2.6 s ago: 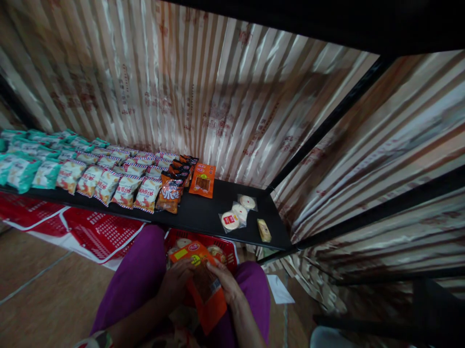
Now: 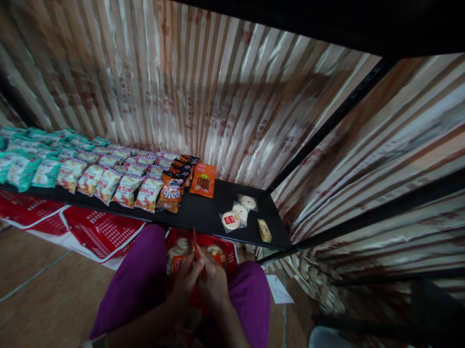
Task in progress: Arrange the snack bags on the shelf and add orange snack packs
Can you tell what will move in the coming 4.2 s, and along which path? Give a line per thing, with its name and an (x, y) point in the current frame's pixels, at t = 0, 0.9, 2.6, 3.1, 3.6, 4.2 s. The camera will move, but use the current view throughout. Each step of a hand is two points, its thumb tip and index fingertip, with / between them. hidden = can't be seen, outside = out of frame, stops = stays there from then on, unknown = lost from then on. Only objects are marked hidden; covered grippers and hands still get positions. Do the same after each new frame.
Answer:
orange snack pack: (199, 263) (194, 250) (202, 229) (206, 215) (209, 203) (207, 193)
left hand: (201, 259)/(202, 255) (193, 248)/(195, 251) unknown
right hand: (199, 265)/(193, 244) (190, 267)/(187, 248) (212, 228)/(209, 234) (216, 212)/(215, 212) (217, 201)/(219, 194) (214, 192)/(213, 190)

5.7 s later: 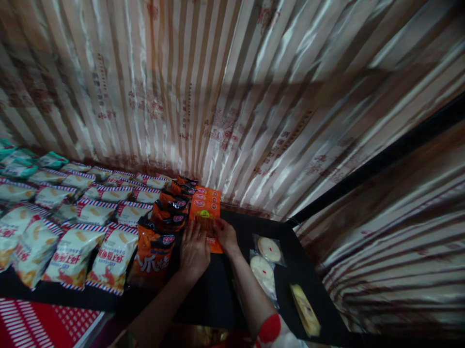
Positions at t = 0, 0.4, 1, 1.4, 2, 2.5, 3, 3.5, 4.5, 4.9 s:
right hand: (215, 224)/(214, 218) (215, 225)/(214, 218) (215, 225)/(215, 219) (214, 225)/(215, 220) (211, 217)/(212, 207) (204, 217)/(207, 208) (223, 212)/(221, 206) (223, 209)/(220, 208) (219, 208)/(218, 212) (218, 208)/(218, 212)

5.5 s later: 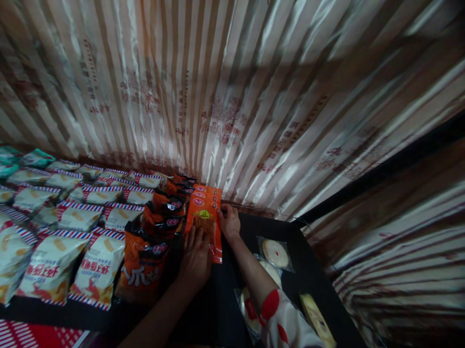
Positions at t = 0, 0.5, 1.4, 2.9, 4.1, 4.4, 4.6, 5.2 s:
right hand: (221, 211)/(221, 207) (201, 217)/(202, 206) (196, 221)/(195, 208) (191, 217)/(188, 209) (187, 213)/(185, 210) (191, 209)/(190, 201) (213, 208)/(214, 201) (218, 213)/(218, 217)

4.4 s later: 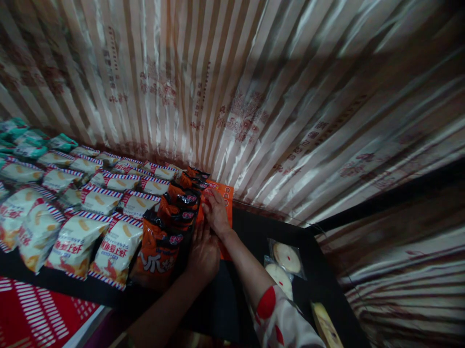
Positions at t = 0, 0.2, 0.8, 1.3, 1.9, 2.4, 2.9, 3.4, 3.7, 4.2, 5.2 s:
right hand: (204, 204)/(203, 196) (226, 206)/(227, 198) (230, 211)/(229, 215) (229, 211)/(229, 214) (230, 212)/(230, 215) (230, 212)/(230, 215) (230, 212)/(230, 215) (230, 212)/(230, 214) (230, 212)/(231, 213) stops

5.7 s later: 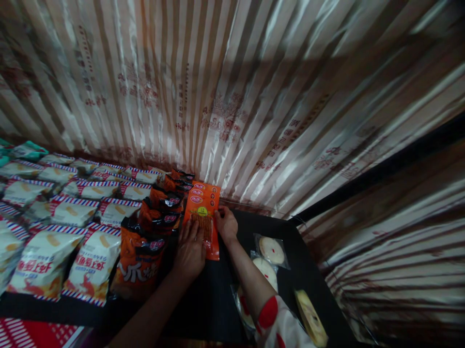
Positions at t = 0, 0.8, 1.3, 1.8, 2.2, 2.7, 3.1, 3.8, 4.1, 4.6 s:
right hand: (217, 211)/(217, 209) (223, 208)/(221, 204) (226, 200)/(222, 196) (221, 194)/(220, 196) (217, 195)/(219, 196) (217, 195)/(218, 196) (218, 196)/(218, 195) (217, 195)/(218, 197) (224, 194)/(222, 192) (220, 214)/(214, 207)

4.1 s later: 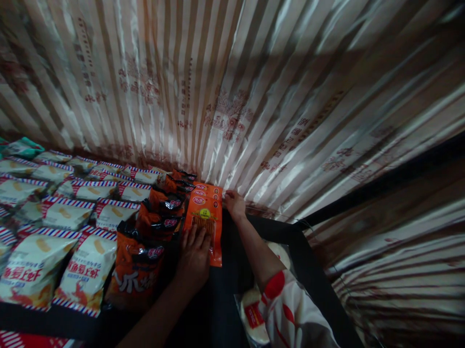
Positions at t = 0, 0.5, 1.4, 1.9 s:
right hand: (227, 196)/(225, 193) (222, 217)/(216, 209) (219, 222)/(214, 213) (207, 218)/(207, 209)

